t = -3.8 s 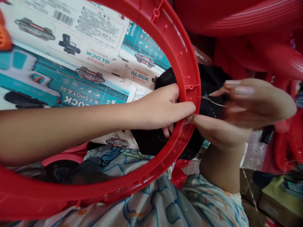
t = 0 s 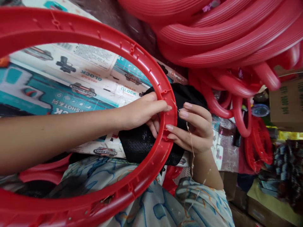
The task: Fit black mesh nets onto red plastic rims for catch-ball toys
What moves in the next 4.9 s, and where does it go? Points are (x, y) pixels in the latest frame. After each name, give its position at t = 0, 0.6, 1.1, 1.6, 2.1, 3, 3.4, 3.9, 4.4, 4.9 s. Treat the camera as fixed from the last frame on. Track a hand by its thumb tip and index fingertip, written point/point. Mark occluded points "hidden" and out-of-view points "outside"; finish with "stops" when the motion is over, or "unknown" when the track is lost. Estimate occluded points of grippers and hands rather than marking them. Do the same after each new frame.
red plastic rim: (73, 119) (75, 121) (76, 120) (78, 121) (77, 119) (64, 111) (57, 124) (66, 123) (78, 131) (57, 127)
thin copper wire light string: (191, 142) (187, 142) (189, 140) (191, 142) (167, 141) (170, 163) (233, 109) (185, 148) (237, 96) (218, 144)
left hand: (171, 109)/(171, 109) (170, 111)/(170, 110) (170, 111)/(169, 109) (170, 110)/(169, 109) (169, 111)/(170, 112) (170, 123)/(169, 114) (166, 130)/(170, 115) (168, 136)/(172, 120) (184, 129)/(179, 113) (178, 140)/(180, 126)
right hand: (171, 133)/(168, 128) (168, 133)/(166, 129) (170, 132)/(166, 126) (171, 136)/(168, 129) (162, 134)/(164, 137) (169, 128)/(165, 124) (171, 120)/(175, 117) (170, 125)/(172, 121) (174, 122)/(176, 118) (179, 131)/(181, 122)

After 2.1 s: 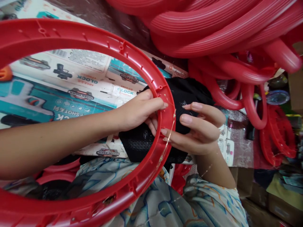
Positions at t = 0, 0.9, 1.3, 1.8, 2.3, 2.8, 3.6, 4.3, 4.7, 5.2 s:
red plastic rim: (73, 123) (57, 115) (54, 129) (63, 128) (74, 135) (48, 132) (89, 139) (56, 118) (75, 128) (67, 125)
thin copper wire light string: (168, 139) (172, 162) (239, 98) (187, 145) (241, 82) (224, 139) (248, 126) (253, 89) (224, 123) (234, 72)
left hand: (167, 107)/(168, 108) (170, 120)/(169, 110) (167, 128)/(170, 111) (169, 134)/(173, 116) (185, 125)/(180, 108) (180, 137)/(181, 123) (189, 128)/(181, 116) (165, 138)/(167, 124) (175, 135)/(173, 117) (168, 142)/(170, 122)
right hand: (163, 132)/(164, 135) (168, 125)/(163, 122) (169, 117)/(173, 113) (169, 122)/(170, 117) (172, 118)/(174, 114) (178, 128)/(180, 117) (184, 126)/(185, 120) (170, 134)/(170, 124) (169, 124)/(170, 117) (171, 122)/(169, 117)

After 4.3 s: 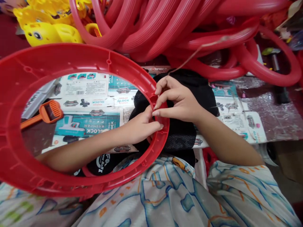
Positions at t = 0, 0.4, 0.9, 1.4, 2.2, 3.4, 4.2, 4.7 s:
red plastic rim: (78, 120) (89, 125) (87, 126) (88, 126) (86, 126) (94, 118) (97, 119) (96, 124)
thin copper wire light string: (196, 52) (197, 90) (176, 48) (183, 53) (175, 52) (192, 78) (191, 69) (166, 65)
left hand: (161, 124)/(162, 113) (166, 117)/(162, 105) (166, 128)/(164, 111) (167, 121)/(165, 114) (165, 128)/(163, 117) (170, 114)/(166, 107) (164, 109)/(164, 115) (159, 110)/(160, 117)
right hand: (153, 114)/(155, 108) (152, 109)/(155, 104) (153, 106)/(153, 104) (153, 107)/(154, 105) (151, 105)/(152, 103) (156, 101)/(158, 101) (154, 99)/(157, 100) (162, 87)/(159, 94)

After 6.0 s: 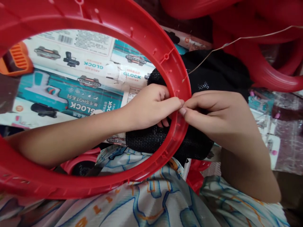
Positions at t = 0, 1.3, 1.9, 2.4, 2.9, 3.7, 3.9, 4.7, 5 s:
red plastic rim: (85, 95) (86, 99) (87, 95) (80, 88) (80, 88) (80, 83) (82, 84) (96, 84) (89, 87)
thin copper wire light string: (223, 47) (208, 35) (181, 51) (163, 59) (159, 55) (163, 41) (164, 42) (174, 52) (179, 43)
left hand: (180, 102)/(179, 115) (179, 100)/(179, 112) (177, 94)/(178, 111) (171, 67)/(168, 91) (168, 70)/(165, 93) (169, 67)/(168, 89) (173, 66)/(170, 89) (175, 121)/(181, 87) (177, 123)/(176, 88)
right hand: (184, 108)/(182, 120) (178, 115)/(176, 119) (172, 120)/(184, 124) (160, 129)/(167, 136) (165, 125)/(167, 134) (173, 120)/(173, 131) (175, 105)/(175, 112) (171, 100)/(174, 113) (190, 91)/(186, 101)

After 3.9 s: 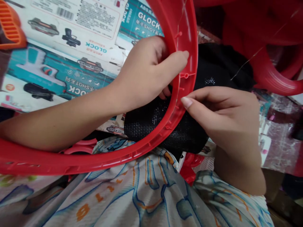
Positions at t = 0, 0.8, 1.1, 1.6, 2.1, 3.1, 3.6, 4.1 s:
red plastic rim: (88, 63) (104, 65) (95, 69) (108, 70) (113, 74) (83, 61) (81, 68) (82, 80)
thin copper wire light string: (181, 25) (188, 39) (196, 30) (219, 51) (196, 72) (252, 117) (290, 101) outside
left hand: (186, 54)/(180, 80) (179, 114)/(189, 80) (180, 117)/(184, 80) (179, 128)/(190, 93) (177, 129)/(187, 92) (177, 127)/(191, 119) (179, 129)/(189, 122) (178, 132)/(189, 124)
right hand: (183, 97)/(181, 105) (178, 92)/(180, 106) (201, 82)/(195, 93) (193, 89)/(191, 70) (191, 93)/(205, 44) (203, 85)/(243, 61) (202, 86)/(214, 76) (201, 85)/(198, 86)

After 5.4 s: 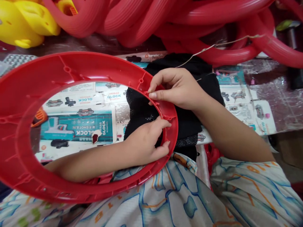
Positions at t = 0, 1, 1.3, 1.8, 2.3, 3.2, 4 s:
red plastic rim: (85, 127) (90, 126) (91, 125) (88, 126) (93, 122) (92, 127) (76, 133)
thin copper wire light string: (194, 55) (196, 75) (198, 73) (191, 77) (191, 69) (194, 74) (196, 80)
left hand: (167, 138)/(172, 128) (165, 114)/(151, 102) (166, 117)/(151, 96) (160, 115)/(148, 98) (167, 111)/(153, 97) (168, 117)/(153, 99) (163, 107)/(150, 94)

